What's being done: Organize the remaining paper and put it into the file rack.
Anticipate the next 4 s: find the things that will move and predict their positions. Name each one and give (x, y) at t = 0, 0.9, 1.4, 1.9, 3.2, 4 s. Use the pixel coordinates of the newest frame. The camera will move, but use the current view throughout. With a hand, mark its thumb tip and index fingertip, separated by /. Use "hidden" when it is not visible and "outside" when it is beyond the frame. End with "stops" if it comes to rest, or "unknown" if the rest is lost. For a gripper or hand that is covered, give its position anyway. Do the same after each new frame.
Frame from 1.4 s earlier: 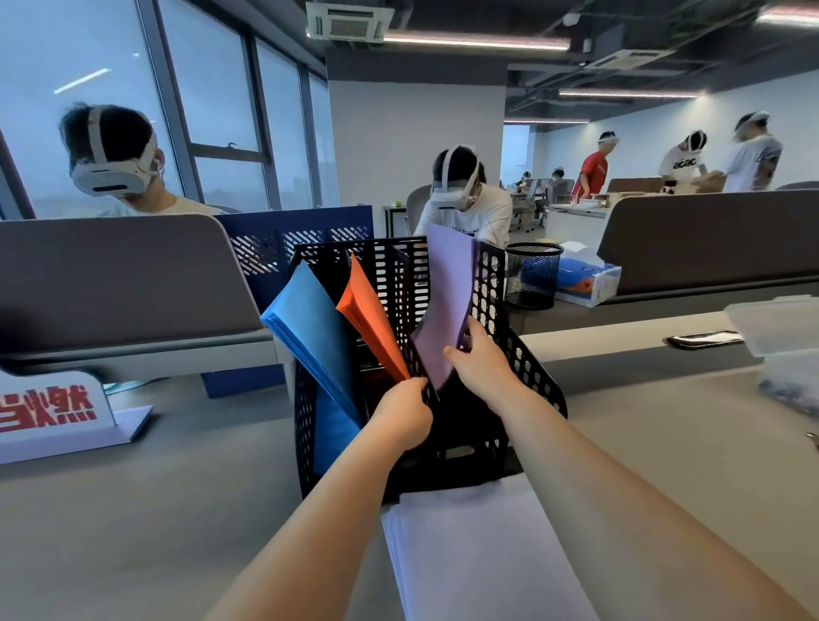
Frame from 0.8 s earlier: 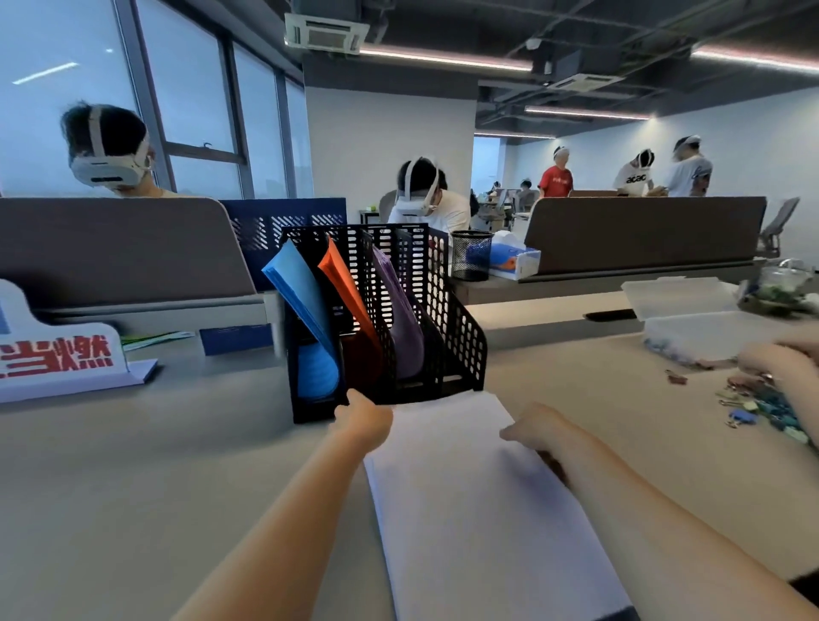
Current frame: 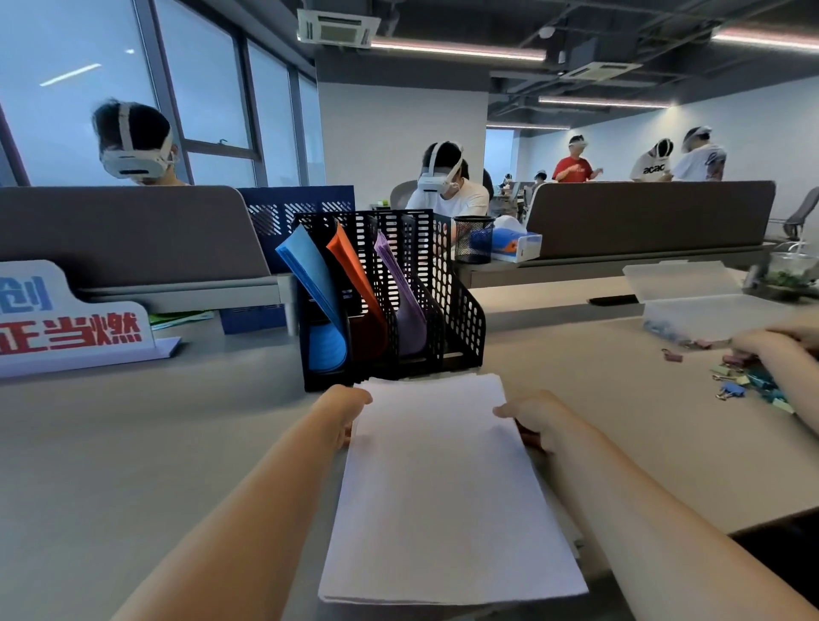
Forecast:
stack of white paper: (442, 476) (430, 480) (433, 470) (412, 317) (402, 331) (401, 336)
left hand: (372, 402)/(353, 398) (378, 438)/(349, 408) (380, 442)/(350, 408) (348, 290)/(344, 287) (317, 188)/(302, 221) (358, 203)/(329, 206)
right hand: (487, 417)/(501, 419) (468, 397)/(478, 404) (477, 415)/(475, 405) (474, 300)/(476, 278) (485, 179)/(498, 217) (476, 179)/(465, 217)

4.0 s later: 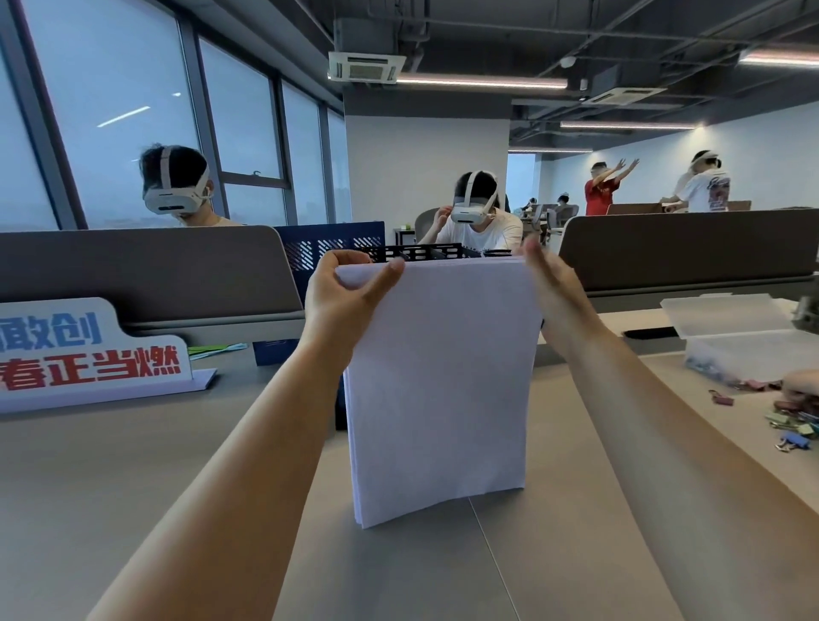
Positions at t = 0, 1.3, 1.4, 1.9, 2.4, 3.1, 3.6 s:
stack of white paper: (439, 387) (460, 388) (472, 382) (542, 323) (504, 290) (461, 282) (467, 290)
left hand: (399, 256)/(370, 258) (410, 361)/(415, 359) (431, 359)/(433, 360) (518, 343)/(509, 320) (486, 334)/(504, 311) (474, 330)/(474, 331) (478, 342)/(477, 326)
right hand: (517, 232)/(502, 263) (498, 353)/(493, 343) (510, 341)/(503, 335) (572, 283)/(567, 289) (528, 260)/(522, 263) (475, 295)/(476, 292) (481, 298)/(482, 301)

